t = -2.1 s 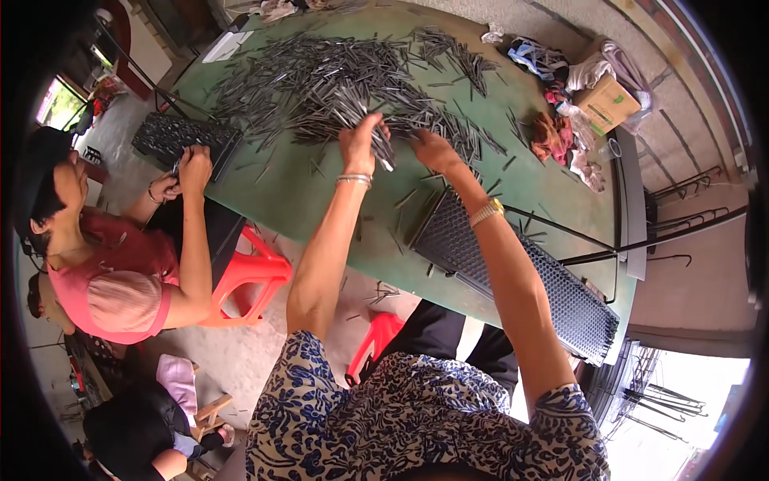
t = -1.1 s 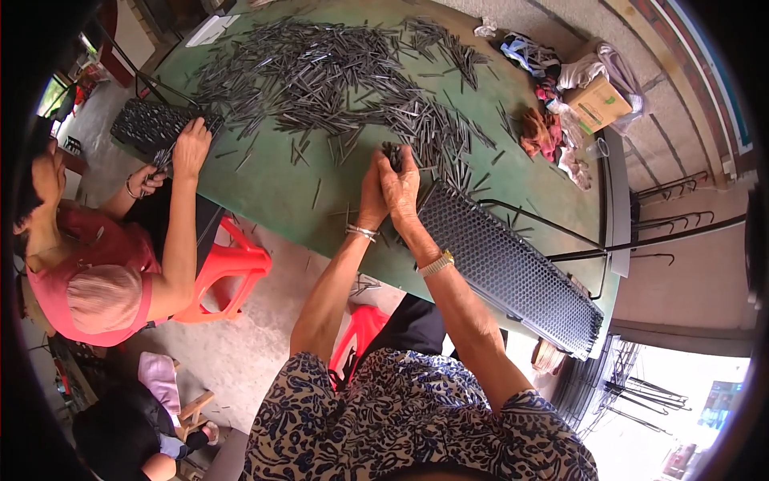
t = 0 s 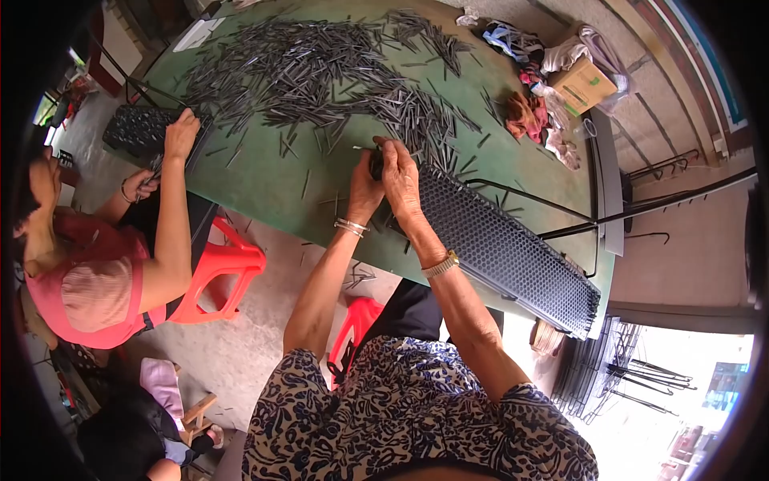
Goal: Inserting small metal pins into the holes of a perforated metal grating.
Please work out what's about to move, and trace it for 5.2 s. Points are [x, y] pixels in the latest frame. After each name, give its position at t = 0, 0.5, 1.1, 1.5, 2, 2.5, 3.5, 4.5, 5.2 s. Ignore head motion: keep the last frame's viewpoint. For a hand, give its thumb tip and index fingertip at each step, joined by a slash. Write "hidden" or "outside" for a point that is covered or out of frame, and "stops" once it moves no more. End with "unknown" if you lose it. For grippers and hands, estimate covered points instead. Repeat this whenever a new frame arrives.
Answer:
bundle of dark metal pins: [377, 162] [381, 162] [426, 162] [480, 206] [530, 287] [542, 322] [549, 338] stops
small metal pin: hidden hidden hidden [506, 231] [546, 304] [588, 340] hidden hidden hidden
left hand: [396, 166]/[384, 153] [390, 164]/[385, 153] [427, 137]/[429, 140] [490, 177]/[488, 181] [547, 263]/[544, 265] [557, 314]/[556, 314] [557, 347]/[554, 349] [550, 358]/[552, 346] [548, 352]/[544, 346]
right hand: [385, 144]/[378, 137] [403, 145]/[402, 132] [470, 173]/[463, 160] [510, 245]/[506, 240] [554, 322]/[554, 314] [593, 352]/[592, 351] [586, 322]/[588, 322] [569, 340]/[562, 338] [565, 337]/[560, 337]

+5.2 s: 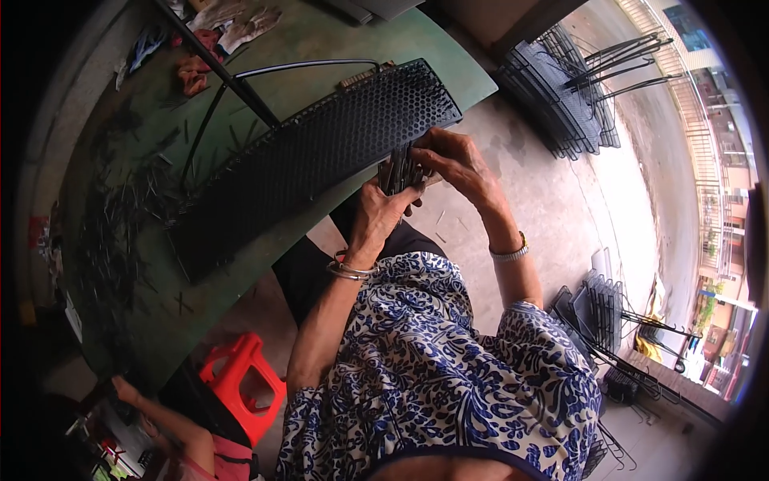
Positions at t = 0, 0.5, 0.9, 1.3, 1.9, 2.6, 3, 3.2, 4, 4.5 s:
bundle of dark metal pins: [400, 174] [387, 167] [394, 168] [401, 175] [406, 175] [408, 175] [404, 174] [404, 173] [398, 158] [392, 154]
small metal pin: hidden [416, 134] [444, 92] [443, 95] hidden hidden hidden hidden hidden hidden
small metal pin: hidden hidden hidden hidden hidden hidden hidden hidden [437, 116] [438, 90]
left hand: [423, 185]/[416, 182] [411, 171]/[408, 171] [420, 169]/[416, 174] [428, 178]/[422, 180] [434, 181]/[429, 187] [436, 180]/[431, 185] [432, 179]/[430, 185] [431, 178]/[429, 183] [424, 160]/[424, 164] [417, 151]/[420, 154]
right hand: [417, 153]/[418, 155] [431, 115]/[431, 120] [462, 83]/[465, 84] [458, 87]/[455, 85] [447, 93]/[449, 90] [444, 93]/[444, 88] [427, 128]/[426, 117] [427, 139]/[423, 135] [448, 91]/[446, 95] [461, 76]/[460, 80]

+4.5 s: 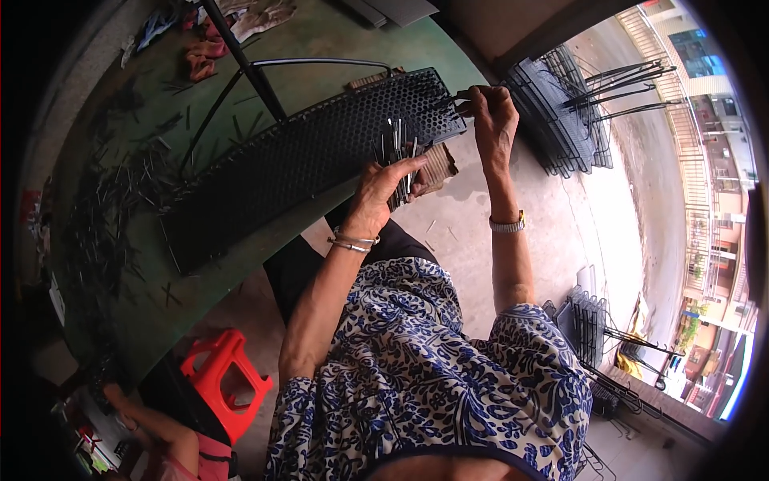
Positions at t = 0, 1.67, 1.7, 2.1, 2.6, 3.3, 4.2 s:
bundle of dark metal pins: [398, 159] [384, 182] stops
left hand: [422, 158]/[424, 162] [411, 180]/[410, 186] [411, 181]/[411, 186] [416, 184]/[415, 189] stops
right hand: [471, 89]/[469, 93] [444, 89]/[450, 85] [442, 88]/[448, 85] [438, 89]/[442, 86] [436, 86]/[441, 84] [436, 88]/[440, 85] [433, 124]/[438, 120]

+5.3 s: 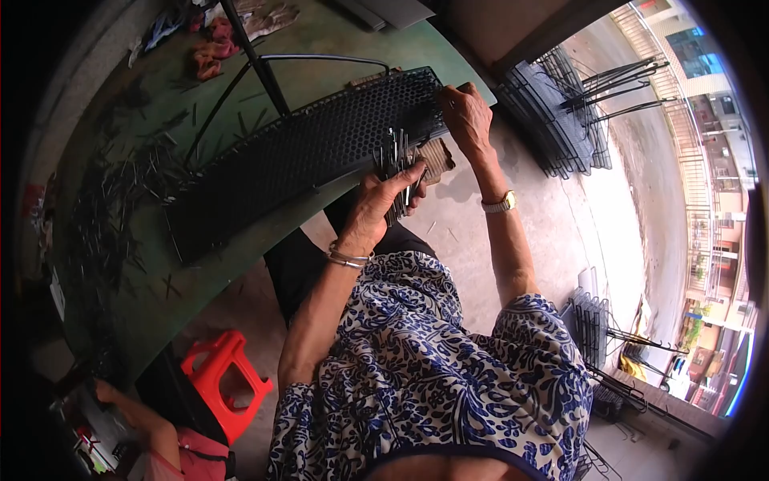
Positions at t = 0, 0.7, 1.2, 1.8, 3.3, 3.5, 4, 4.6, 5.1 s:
bundle of dark metal pins: [396, 170] [376, 160] [368, 151] [362, 151] [372, 154] stops
left hand: [420, 168]/[420, 177] [396, 158]/[399, 159] [391, 150]/[392, 149] [383, 148]/[381, 167] [393, 148]/[398, 152] [392, 149]/[397, 152] [390, 148]/[395, 152] [387, 153]/[394, 153] [390, 156]/[397, 158]
right hand: [439, 96]/[440, 92] [402, 144]/[405, 148] [401, 131]/[404, 139] [406, 130]/[404, 132] [427, 67]/[429, 67] [420, 69]/[423, 69] [413, 81]/[415, 79] [397, 135]/[397, 137] [405, 139]/[405, 141]

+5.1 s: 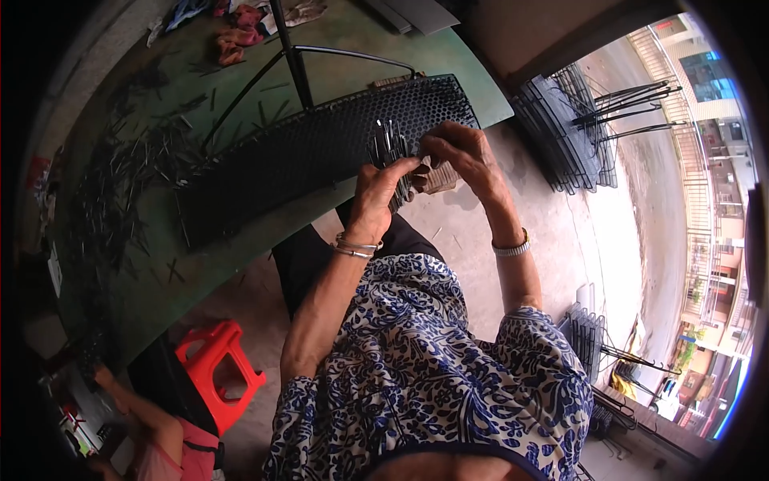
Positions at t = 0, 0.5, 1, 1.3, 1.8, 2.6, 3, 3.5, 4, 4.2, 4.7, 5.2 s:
small metal pin: hidden hidden [423, 156] [458, 105] hidden hidden hidden hidden hidden hidden hidden hidden
right hand: [429, 143]/[428, 145] [433, 137]/[430, 141] [438, 137]/[433, 138] [468, 92]/[469, 90] [453, 83]/[458, 83] [447, 89]/[444, 85] [449, 90]/[451, 89] [446, 91]/[447, 88] [423, 147]/[422, 142] [426, 133]/[423, 131] [445, 77]/[446, 77] [442, 78]/[444, 76]

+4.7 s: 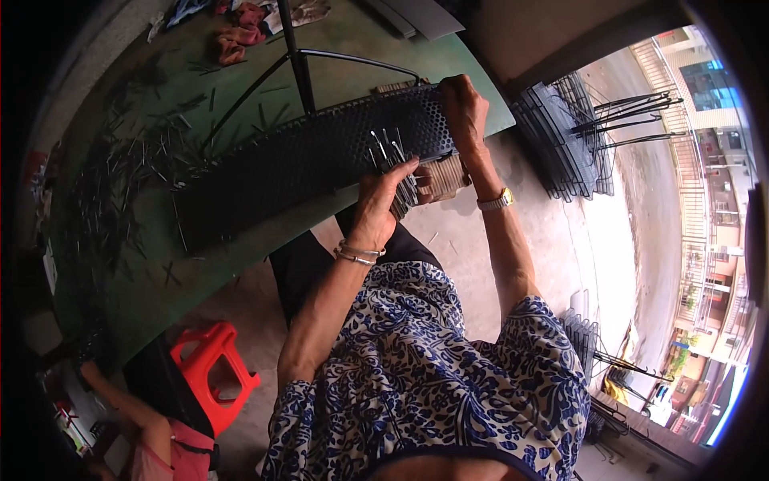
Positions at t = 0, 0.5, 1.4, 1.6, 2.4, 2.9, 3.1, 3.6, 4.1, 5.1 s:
bundle of dark metal pins: [394, 170] [393, 169] [393, 168] [394, 168] [391, 167] [400, 174] [400, 173] [398, 172] [405, 176] [410, 175]
left hand: [410, 162]/[416, 161] [416, 164]/[419, 172] [413, 166]/[418, 166] [415, 169]/[420, 170] [414, 168]/[418, 169] [420, 166]/[423, 165] [418, 165]/[424, 166] [419, 167]/[422, 182] [427, 175]/[427, 191] [431, 180]/[430, 187]
right hand: [448, 85]/[450, 85] [446, 86]/[447, 84] [421, 151]/[422, 150] [419, 161]/[418, 160] [431, 151]/[428, 147] [458, 94]/[464, 94] [457, 93]/[462, 92] [452, 91]/[456, 91] [444, 95]/[446, 91] [435, 144]/[431, 139]

